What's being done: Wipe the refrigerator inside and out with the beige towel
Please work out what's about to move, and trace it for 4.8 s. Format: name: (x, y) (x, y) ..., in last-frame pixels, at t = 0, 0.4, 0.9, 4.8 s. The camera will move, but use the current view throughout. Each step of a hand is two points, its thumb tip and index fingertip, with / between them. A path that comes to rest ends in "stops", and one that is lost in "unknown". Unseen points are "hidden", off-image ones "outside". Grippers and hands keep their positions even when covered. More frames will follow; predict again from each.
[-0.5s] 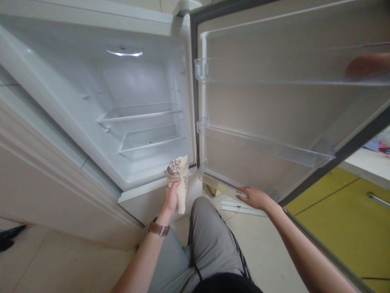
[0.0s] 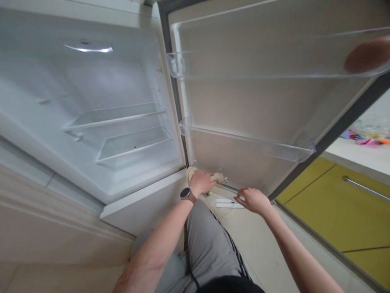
beige patterned towel: (214, 179) (203, 173) (181, 172) (229, 185)
left hand: (215, 181)/(213, 181) (198, 176)/(197, 176) (178, 168)/(180, 168) (233, 188)/(223, 186)
right hand: (235, 196)/(239, 199) (232, 200)/(236, 204) (230, 203)/(234, 208) (264, 186)/(267, 180)

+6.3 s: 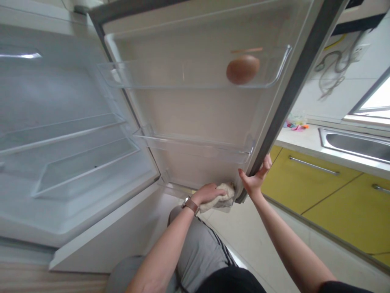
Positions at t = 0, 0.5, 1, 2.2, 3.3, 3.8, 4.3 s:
beige patterned towel: (222, 195) (208, 190) (140, 183) (206, 220) (182, 201) (233, 224) (177, 207)
left hand: (226, 193)/(219, 199) (209, 199)/(206, 194) (136, 189)/(142, 189) (198, 215)/(203, 212) (170, 197)/(177, 193) (216, 212)/(230, 213) (165, 206)/(174, 197)
right hand: (238, 169)/(264, 155) (237, 167)/(263, 154) (238, 168)/(263, 155) (237, 167)/(261, 154) (237, 174)/(263, 162) stops

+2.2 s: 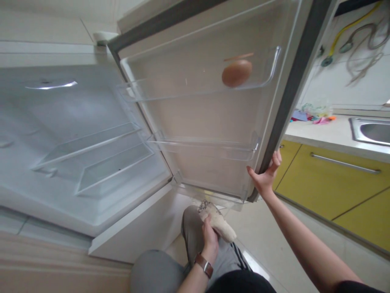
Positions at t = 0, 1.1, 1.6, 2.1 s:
beige patterned towel: (218, 221) (194, 201) (246, 226) (189, 207)
left hand: (209, 216)/(214, 213) (183, 197)/(189, 193) (228, 213)/(243, 214) (178, 205)/(187, 197)
right hand: (246, 168)/(272, 153) (246, 174)/(274, 161) stops

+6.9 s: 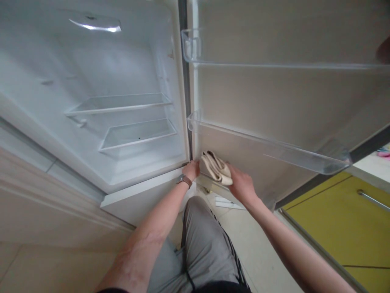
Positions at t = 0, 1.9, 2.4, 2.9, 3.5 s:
beige patterned towel: (216, 168) (220, 183) (205, 176) (220, 182) (241, 190)
right hand: (229, 178)/(224, 166) (229, 195)/(226, 195) (203, 185)/(206, 184) unknown

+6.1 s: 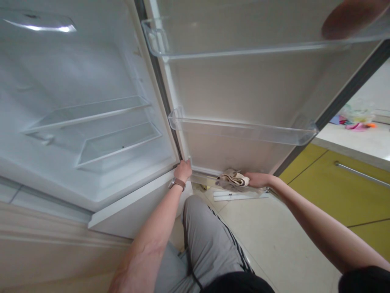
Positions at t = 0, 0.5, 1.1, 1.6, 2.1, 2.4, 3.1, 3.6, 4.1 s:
beige patterned towel: (233, 179) (225, 177) (206, 172) (198, 169) (231, 177) (265, 174) (264, 197) (257, 182) (254, 181)
refrigerator door with clear shelves: (243, 88) (241, 86) (243, 88) (243, 89) (244, 91) (239, 91) (233, 87) stops
right hand: (243, 187)/(246, 188) (235, 185)/(235, 185) (214, 181)/(210, 179) (202, 179)/(199, 177) (238, 184)/(234, 182) (271, 179)/(266, 169) (263, 200)/(267, 187) (254, 200)/(255, 182) (248, 190)/(246, 179)

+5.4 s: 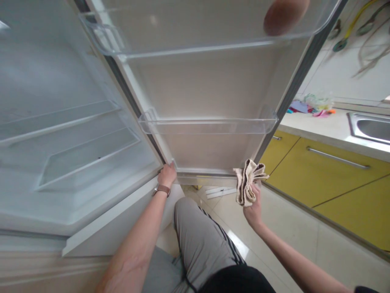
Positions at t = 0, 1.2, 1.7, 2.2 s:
beige patterned towel: (249, 181) (210, 179) (222, 179) (201, 176)
right hand: (246, 196)/(248, 183) (220, 183)/(211, 170) (225, 180)/(223, 177) (203, 179)/(203, 174)

